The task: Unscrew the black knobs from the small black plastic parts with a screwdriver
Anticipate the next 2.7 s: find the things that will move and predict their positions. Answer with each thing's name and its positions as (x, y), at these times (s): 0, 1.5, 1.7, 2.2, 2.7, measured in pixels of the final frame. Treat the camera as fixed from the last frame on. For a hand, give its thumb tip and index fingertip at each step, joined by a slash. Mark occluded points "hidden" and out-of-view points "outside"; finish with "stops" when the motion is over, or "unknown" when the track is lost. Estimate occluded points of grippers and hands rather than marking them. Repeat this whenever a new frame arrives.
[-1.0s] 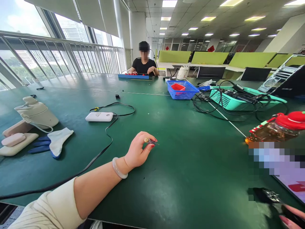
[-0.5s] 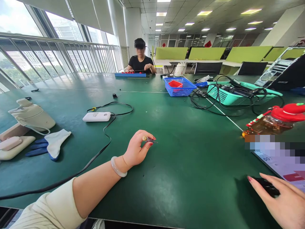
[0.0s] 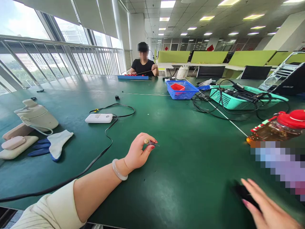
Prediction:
small screwdriver: (151, 142) (151, 140) (154, 148) (152, 140) (150, 137)
left hand: (153, 144)/(155, 143) (150, 139)/(150, 138) (156, 149)/(158, 148) (153, 138)/(152, 138) (151, 132)/(148, 133)

